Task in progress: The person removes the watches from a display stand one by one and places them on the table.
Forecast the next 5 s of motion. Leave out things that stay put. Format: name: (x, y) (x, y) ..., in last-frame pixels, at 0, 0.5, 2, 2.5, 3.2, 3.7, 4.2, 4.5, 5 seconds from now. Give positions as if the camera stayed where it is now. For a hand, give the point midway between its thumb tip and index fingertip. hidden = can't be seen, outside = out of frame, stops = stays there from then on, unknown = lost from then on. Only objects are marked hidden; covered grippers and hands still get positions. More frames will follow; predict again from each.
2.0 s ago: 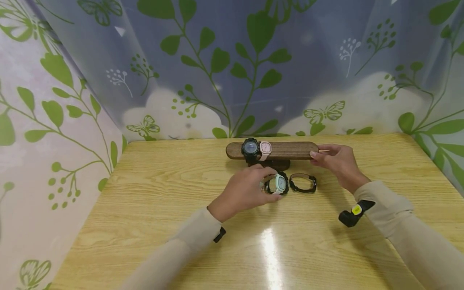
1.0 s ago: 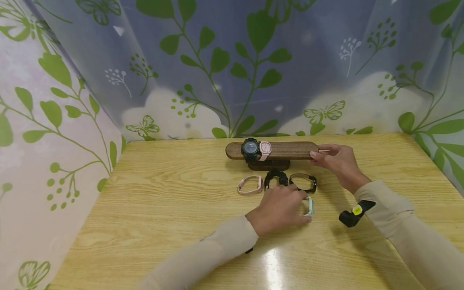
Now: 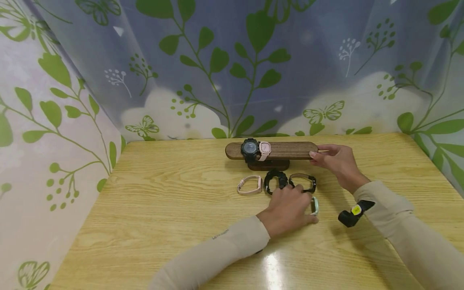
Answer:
mint green watch: (315, 206) (304, 207) stops
chunky black digital watch: (250, 149) (250, 149) (250, 149) (250, 149) (246, 149) (239, 149) (231, 150) (228, 150) (220, 152)
left hand: (308, 211) (306, 201) (242, 151) (249, 150) (248, 150) (241, 151) (233, 151) (231, 152) (223, 154)

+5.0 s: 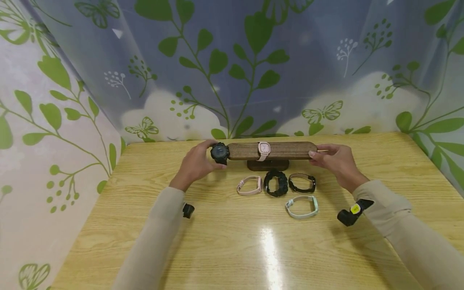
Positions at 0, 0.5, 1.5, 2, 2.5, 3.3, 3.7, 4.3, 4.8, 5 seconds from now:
chunky black digital watch: (220, 153) (215, 161) (242, 192) (260, 200) (274, 205) (278, 207) (278, 207) (272, 207) stops
left hand: (223, 154) (218, 162) (242, 191) (260, 198) (270, 202) (273, 204) (274, 204) (268, 190) (255, 161) (257, 155)

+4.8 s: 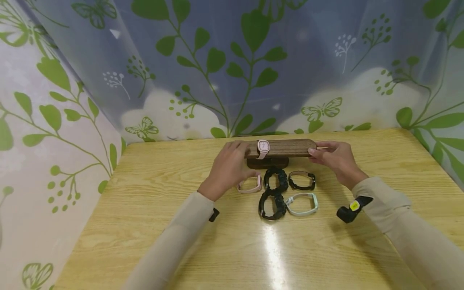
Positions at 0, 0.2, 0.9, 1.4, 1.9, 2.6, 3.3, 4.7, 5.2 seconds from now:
pink square-faced watch: (263, 147) (263, 147) (263, 147) (263, 147) (262, 147) (249, 148) (246, 149) (242, 149) (233, 149)
left hand: (254, 159) (256, 153) (261, 147) (262, 148) (260, 149) (249, 150) (247, 149) (245, 150) (237, 151)

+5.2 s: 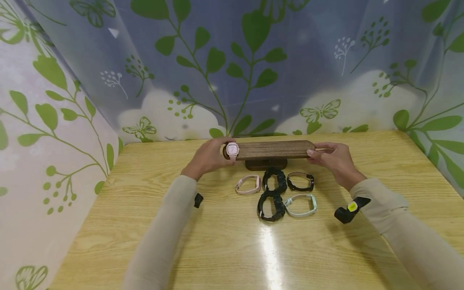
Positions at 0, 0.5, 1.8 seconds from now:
pink square-faced watch: (232, 150) (222, 150) (234, 197)
left hand: (236, 152) (226, 152) (230, 202)

